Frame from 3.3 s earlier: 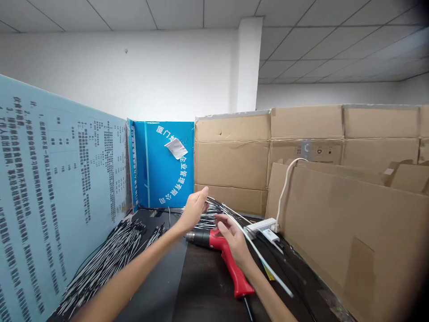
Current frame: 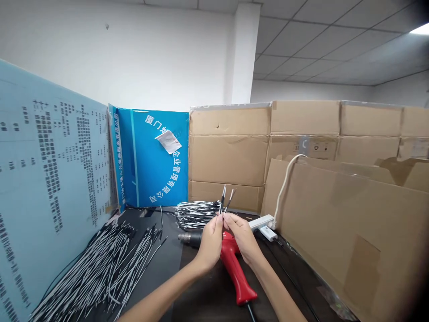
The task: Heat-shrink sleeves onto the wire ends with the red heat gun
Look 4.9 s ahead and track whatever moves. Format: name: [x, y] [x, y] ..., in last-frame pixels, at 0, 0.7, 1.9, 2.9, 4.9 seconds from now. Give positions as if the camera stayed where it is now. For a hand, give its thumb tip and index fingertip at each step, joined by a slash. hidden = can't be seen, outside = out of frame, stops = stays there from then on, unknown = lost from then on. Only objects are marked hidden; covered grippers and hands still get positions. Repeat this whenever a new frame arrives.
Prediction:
bundle of black and white wires: [222, 215] [227, 228] [224, 237] stops
left hand: [223, 215]/[228, 225] [220, 209]/[222, 218] [218, 207]/[220, 216] [218, 209]/[217, 214] [215, 208]/[210, 214]
right hand: [226, 215]/[223, 225] [227, 214]/[221, 218] [218, 221]/[214, 227] [221, 220]/[216, 223] [218, 222]/[213, 229]

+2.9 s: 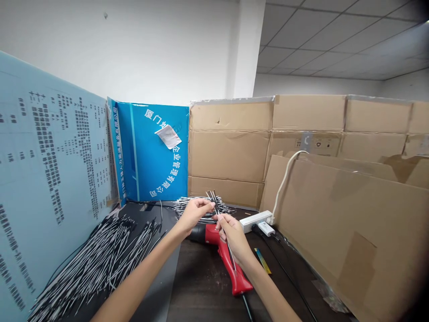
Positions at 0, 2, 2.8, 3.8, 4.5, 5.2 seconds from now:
bundle of black and white wires: [223, 233] [221, 234] [225, 243] stops
left hand: [216, 204]/[215, 209] [213, 202]/[208, 209] [221, 211]/[216, 216] stops

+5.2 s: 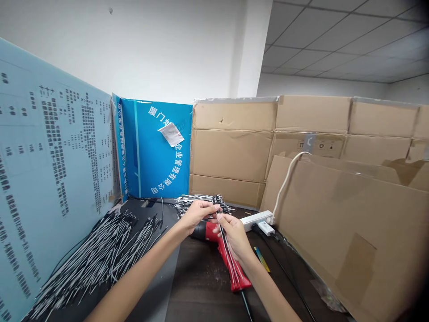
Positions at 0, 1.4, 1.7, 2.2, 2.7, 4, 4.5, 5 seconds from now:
red heat gun: [218, 237] [218, 237] [218, 237] [223, 239] [239, 212] [231, 223] stops
bundle of black and white wires: [224, 239] [204, 230] [206, 233] [196, 222] [165, 213] [168, 220] stops
left hand: [220, 207]/[219, 214] [227, 208]/[226, 220] [226, 208]/[227, 216] [218, 202]/[218, 209] [190, 186]/[192, 194] [192, 194]/[189, 203] stops
right hand: [218, 214]/[212, 216] [225, 202]/[225, 206] [229, 203]/[224, 203] [219, 247]/[231, 258] [230, 222]/[231, 221] [224, 235]/[220, 235] stops

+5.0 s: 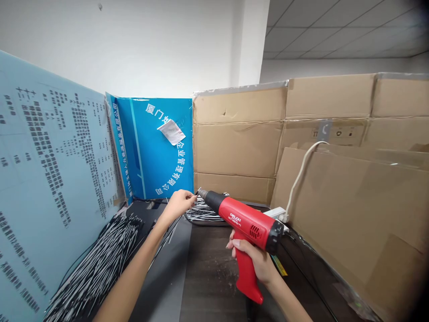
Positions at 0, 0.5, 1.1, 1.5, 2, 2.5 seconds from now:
red heat gun: [243, 227] [244, 229] [245, 230] [257, 224] [255, 226] [253, 225]
bundle of black and white wires: [173, 224] [174, 226] [174, 222] [186, 219] [191, 223] [187, 222]
left hand: [197, 197]/[195, 205] [197, 196]/[195, 203] [197, 194]/[195, 201] [194, 191]/[194, 194] [192, 196]/[189, 200] [190, 198]/[185, 204]
right hand: [235, 240]/[232, 239] [235, 241]/[232, 242] [235, 242]/[233, 241] [249, 234]/[241, 234] [247, 241]/[238, 239] [247, 241]/[238, 239]

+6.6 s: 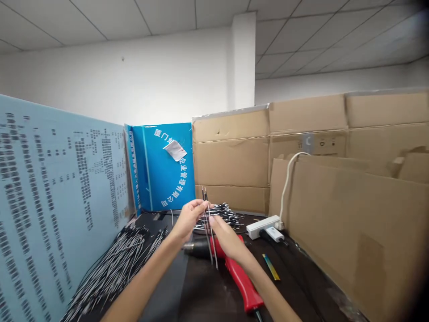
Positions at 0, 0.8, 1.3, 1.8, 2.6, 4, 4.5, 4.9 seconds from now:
bundle of black and white wires: [209, 228] [227, 234] [226, 238] [178, 247] [121, 258] hidden hidden hidden
left hand: [208, 203]/[209, 206] [218, 202]/[224, 205] [225, 209]/[230, 214] unknown
right hand: [212, 219]/[207, 225] [222, 217]/[220, 230] [219, 221]/[221, 235] [209, 233]/[206, 230] [206, 238]/[204, 237] [205, 241]/[204, 241] stops

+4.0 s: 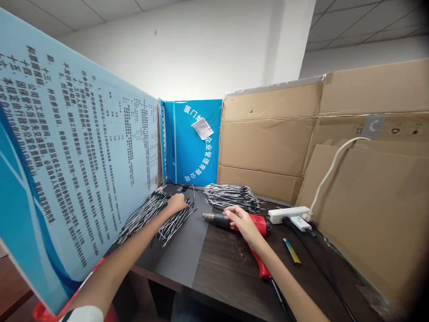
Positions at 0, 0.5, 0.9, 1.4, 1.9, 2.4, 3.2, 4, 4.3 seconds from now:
bundle of black and white wires: hidden hidden hidden hidden hidden hidden [181, 208] [248, 196] [255, 200]
left hand: [188, 206]/[183, 205] [188, 201]/[183, 202] [187, 202]/[182, 205] [188, 210]/[186, 207] [188, 204]/[184, 205] [191, 203]/[187, 203] [196, 192]/[188, 192] [241, 160]/[249, 165] [255, 171]/[259, 176]
right hand: [227, 210]/[225, 211] [227, 210]/[225, 211] [225, 212]/[224, 212] [224, 213]/[222, 214] [223, 214]/[222, 214] [223, 215]/[221, 215] [219, 216]/[218, 216] [247, 182]/[242, 194] [254, 189]/[248, 199]

